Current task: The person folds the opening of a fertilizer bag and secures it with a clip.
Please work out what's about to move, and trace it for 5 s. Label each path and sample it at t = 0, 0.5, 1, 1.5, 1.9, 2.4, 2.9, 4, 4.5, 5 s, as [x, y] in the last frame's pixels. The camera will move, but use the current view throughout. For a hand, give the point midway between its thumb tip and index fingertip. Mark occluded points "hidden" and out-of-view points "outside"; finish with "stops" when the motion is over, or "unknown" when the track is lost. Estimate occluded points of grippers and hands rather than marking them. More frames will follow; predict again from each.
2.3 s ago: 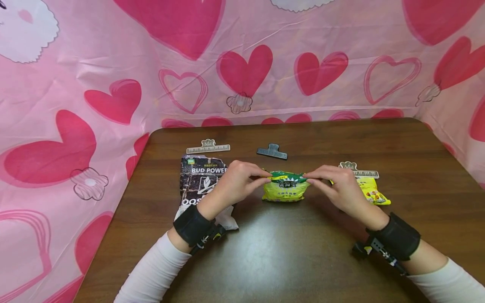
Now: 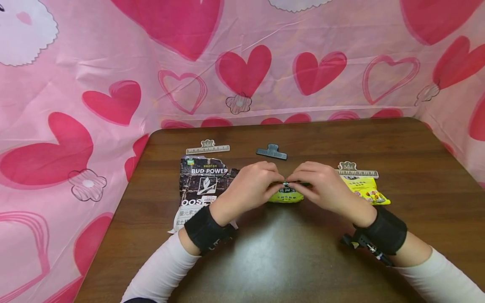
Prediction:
left hand: [282, 186] [282, 186] [281, 190] [277, 190] [275, 192] [273, 192] [267, 191] stops
right hand: [285, 186] [285, 186] [286, 190] [293, 191] [300, 193] [301, 193] [303, 194] [306, 194] [298, 176] [278, 154]

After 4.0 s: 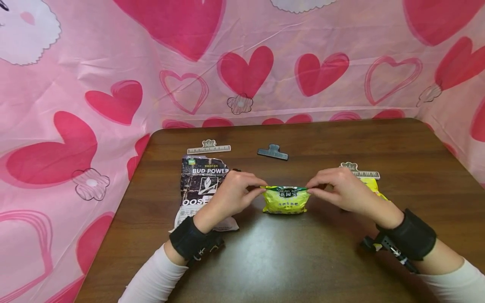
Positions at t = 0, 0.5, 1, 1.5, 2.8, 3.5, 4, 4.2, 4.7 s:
black plastic bag clip: [273, 153] [273, 153] [273, 153] [272, 152] [276, 154] [288, 149] [294, 152] [298, 157] [299, 168]
right hand: [307, 194] [299, 177] [279, 154] [272, 149] [274, 150] [287, 143] [294, 149] [298, 154] [301, 167]

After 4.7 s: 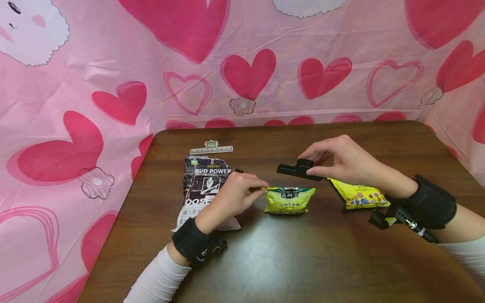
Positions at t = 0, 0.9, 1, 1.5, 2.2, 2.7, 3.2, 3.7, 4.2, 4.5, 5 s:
black plastic bag clip: [300, 170] [297, 184] [297, 184] [293, 188] stops
right hand: [302, 169] [298, 181] [298, 182] [292, 185] [288, 187] [288, 187] [288, 187] [289, 188] [291, 190] [297, 193] [302, 197]

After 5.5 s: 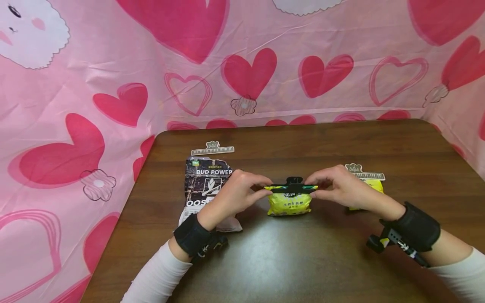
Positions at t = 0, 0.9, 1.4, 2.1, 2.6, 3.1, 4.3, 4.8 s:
yellow and green fertilizer bag: [290, 202] [293, 184] [292, 183] [293, 183] [292, 183] [292, 183] [286, 188] [286, 188]
black plastic bag clip: [293, 187] [294, 165] [292, 162] [290, 162] [288, 163] [287, 164] [287, 169] [287, 169]
left hand: [270, 190] [275, 170] [274, 164] [271, 163] [271, 164] [271, 165] [225, 153] [195, 160]
right hand: [305, 194] [308, 172] [306, 168] [305, 166] [304, 167] [304, 168] [286, 164] [256, 175]

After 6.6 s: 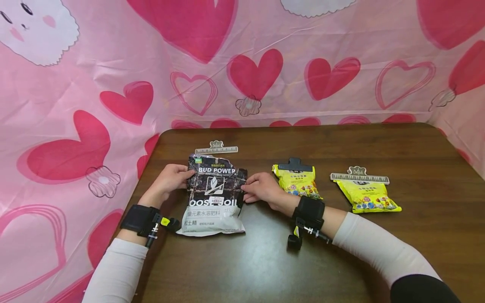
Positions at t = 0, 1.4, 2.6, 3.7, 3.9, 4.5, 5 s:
black and white Bud Power fertilizer bag: [214, 194] [220, 169] [220, 172] [218, 171] [218, 169] [215, 171] [216, 173]
left hand: [191, 174] [197, 151] [205, 161] [204, 166] [206, 165] stops
right hand: [239, 189] [262, 167] [274, 171] [264, 169] stops

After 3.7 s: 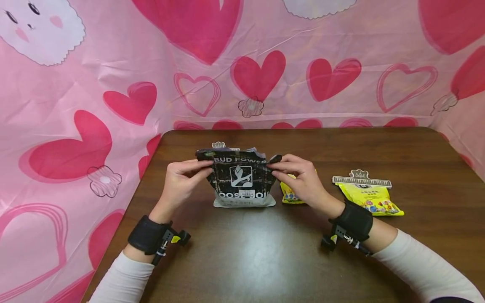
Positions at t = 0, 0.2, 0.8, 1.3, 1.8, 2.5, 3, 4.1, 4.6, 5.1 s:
black and white Bud Power fertilizer bag: [242, 179] [242, 180] [242, 181] [243, 183] [242, 183] [242, 185] [243, 186] [243, 191] stops
left hand: [207, 167] [209, 167] [210, 168] [211, 170] [210, 171] [209, 171] [208, 171] [232, 181] [236, 183] [236, 183]
right hand: [267, 171] [267, 172] [268, 172] [267, 172] [266, 172] [269, 177] [271, 180] [250, 183] [238, 183] [238, 182]

